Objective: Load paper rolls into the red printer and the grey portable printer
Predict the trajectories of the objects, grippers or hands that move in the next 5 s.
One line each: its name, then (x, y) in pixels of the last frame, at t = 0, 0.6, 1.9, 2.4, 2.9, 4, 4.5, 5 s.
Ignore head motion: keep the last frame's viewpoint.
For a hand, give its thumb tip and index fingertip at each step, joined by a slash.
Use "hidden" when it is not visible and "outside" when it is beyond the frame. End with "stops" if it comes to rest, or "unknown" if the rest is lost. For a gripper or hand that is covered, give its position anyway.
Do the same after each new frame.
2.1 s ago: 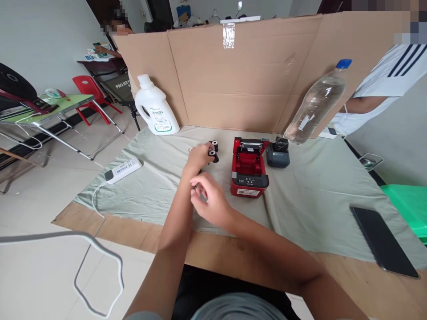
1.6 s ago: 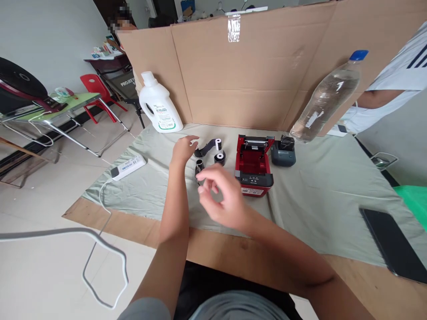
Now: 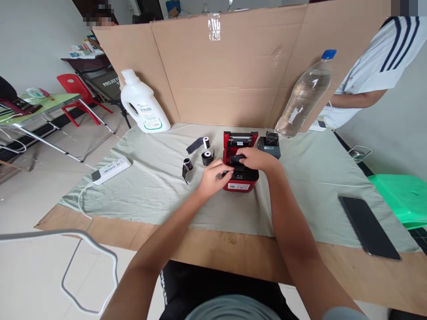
left hand: (232, 171)/(234, 172) (235, 174)/(238, 172) (231, 162)/(236, 170) (234, 161)/(238, 169) (235, 165)/(246, 167) (231, 160)/(219, 166) (236, 157)/(234, 162) (235, 160)/(233, 164)
right hand: (243, 161)/(238, 162) (242, 163)/(237, 163) (241, 164)/(238, 167) (240, 163)/(237, 165) (254, 142)/(248, 145) (243, 167)/(246, 154) (243, 167)/(246, 153) (243, 160)/(247, 151)

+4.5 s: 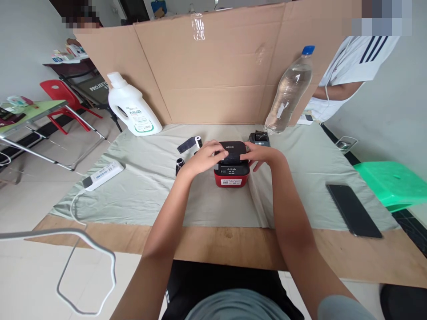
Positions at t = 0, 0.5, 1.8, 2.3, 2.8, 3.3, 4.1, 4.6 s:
red printer with black lid: (232, 165) (231, 166) (232, 156) (229, 138) stops
grey portable printer: (260, 140) (260, 140) (260, 140) (260, 140) (257, 150) (236, 186) stops
left hand: (226, 153)/(226, 157) (226, 155)/(224, 159) (220, 157)/(218, 144) (218, 138)/(211, 131) (231, 183)/(226, 163) (226, 181)/(228, 170) stops
right hand: (234, 162)/(237, 149) (234, 156)/(239, 147) (234, 168)/(239, 148) (235, 146)/(238, 135) (248, 156)/(265, 146) (229, 194)/(247, 174) (227, 198)/(246, 173) (228, 199)/(247, 173)

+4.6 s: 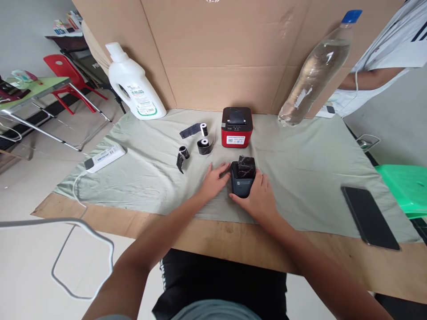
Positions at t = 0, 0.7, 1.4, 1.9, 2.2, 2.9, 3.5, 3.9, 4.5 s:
left hand: (229, 173)/(235, 164) (226, 180)/(231, 171) (228, 183)/(232, 175) (226, 184)/(231, 175) (223, 179)/(232, 175) (225, 176)/(234, 164) (230, 173)/(234, 160) (233, 179)/(234, 164) (228, 171)/(231, 162)

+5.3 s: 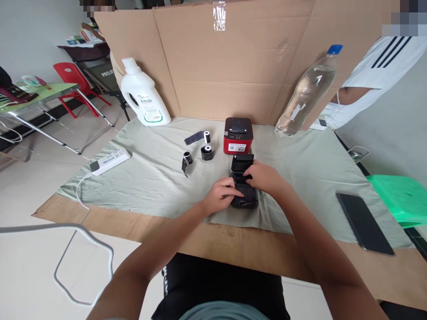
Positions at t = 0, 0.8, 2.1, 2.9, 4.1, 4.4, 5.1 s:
black paper roll with streaked tail: (243, 179) (231, 171) (224, 172) (184, 138) hidden hidden hidden
white paper roll with dark strip: (207, 137) (207, 137) (207, 137) (207, 137) (207, 137) (207, 136) (210, 118)
left hand: (233, 190)/(243, 197) (226, 175)/(226, 166) (227, 182)/(226, 161) (185, 130)/(186, 137) (198, 141)/(197, 140) (205, 134)/(205, 131) (206, 117)/(204, 131)
right hand: (249, 180)/(244, 177) (231, 173)/(231, 173) (229, 173)/(226, 162) (196, 241)/(186, 237) (197, 239)/(190, 234) (197, 240)/(190, 235) (219, 210)/(212, 211)

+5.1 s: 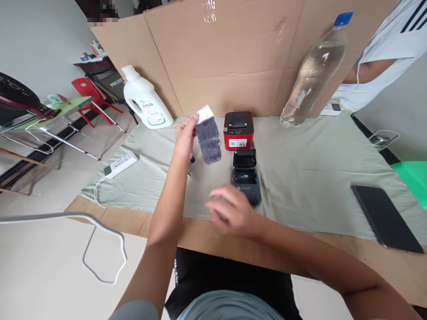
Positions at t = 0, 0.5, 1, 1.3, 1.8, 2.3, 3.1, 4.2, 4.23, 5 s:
grey portable printer: (246, 181) (246, 181) (246, 181) (244, 182) (245, 179) (244, 178) (244, 179) (270, 149) (271, 148) (274, 141)
white paper roll with dark strip: (204, 116) (243, 162) (245, 171) (242, 172) (244, 171) (243, 171) hidden hidden hidden hidden
left hand: (200, 115)/(200, 129) (243, 171)/(236, 173) (232, 169)/(232, 163) (241, 194)/(243, 183) (250, 195)/(247, 195) (254, 195)/(251, 194) (256, 199)/(252, 199) (272, 243)/(279, 212) (273, 247)/(281, 216) (230, 141)/(226, 129)
right hand: (216, 207)/(209, 208) (255, 159)/(246, 160) (248, 173)/(245, 172) (249, 172)/(247, 172) (242, 172)/(252, 164) (246, 158)/(247, 153) (247, 174)/(242, 164) (258, 149)/(276, 131) (259, 147)/(277, 131) (239, 137)/(254, 117)

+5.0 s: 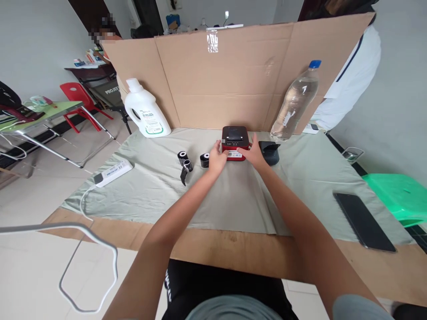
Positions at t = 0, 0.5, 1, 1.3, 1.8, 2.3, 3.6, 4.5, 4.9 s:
red printer with black lid: (235, 143) (236, 150) (238, 178) (239, 179) (239, 178) (239, 178) (241, 177) (239, 173) (239, 173)
black paper roll with long dark tail: hidden hidden hidden hidden hidden hidden (238, 176) (227, 175) (211, 169)
left hand: (228, 152)/(225, 141) (232, 164)/(229, 147) (226, 202)/(220, 180) (226, 203)/(221, 182) (219, 196)/(230, 186) (218, 198)/(228, 185) (231, 202)/(233, 200) (220, 183)/(217, 181) (209, 173)/(206, 168)
right hand: (236, 149)/(249, 132) (239, 159)/(248, 139) (241, 195)/(249, 173) (239, 196)/(250, 175) (239, 196)/(249, 177) (239, 196)/(248, 174) (240, 163)/(236, 170) (234, 174)/(228, 178) (214, 172)/(213, 171)

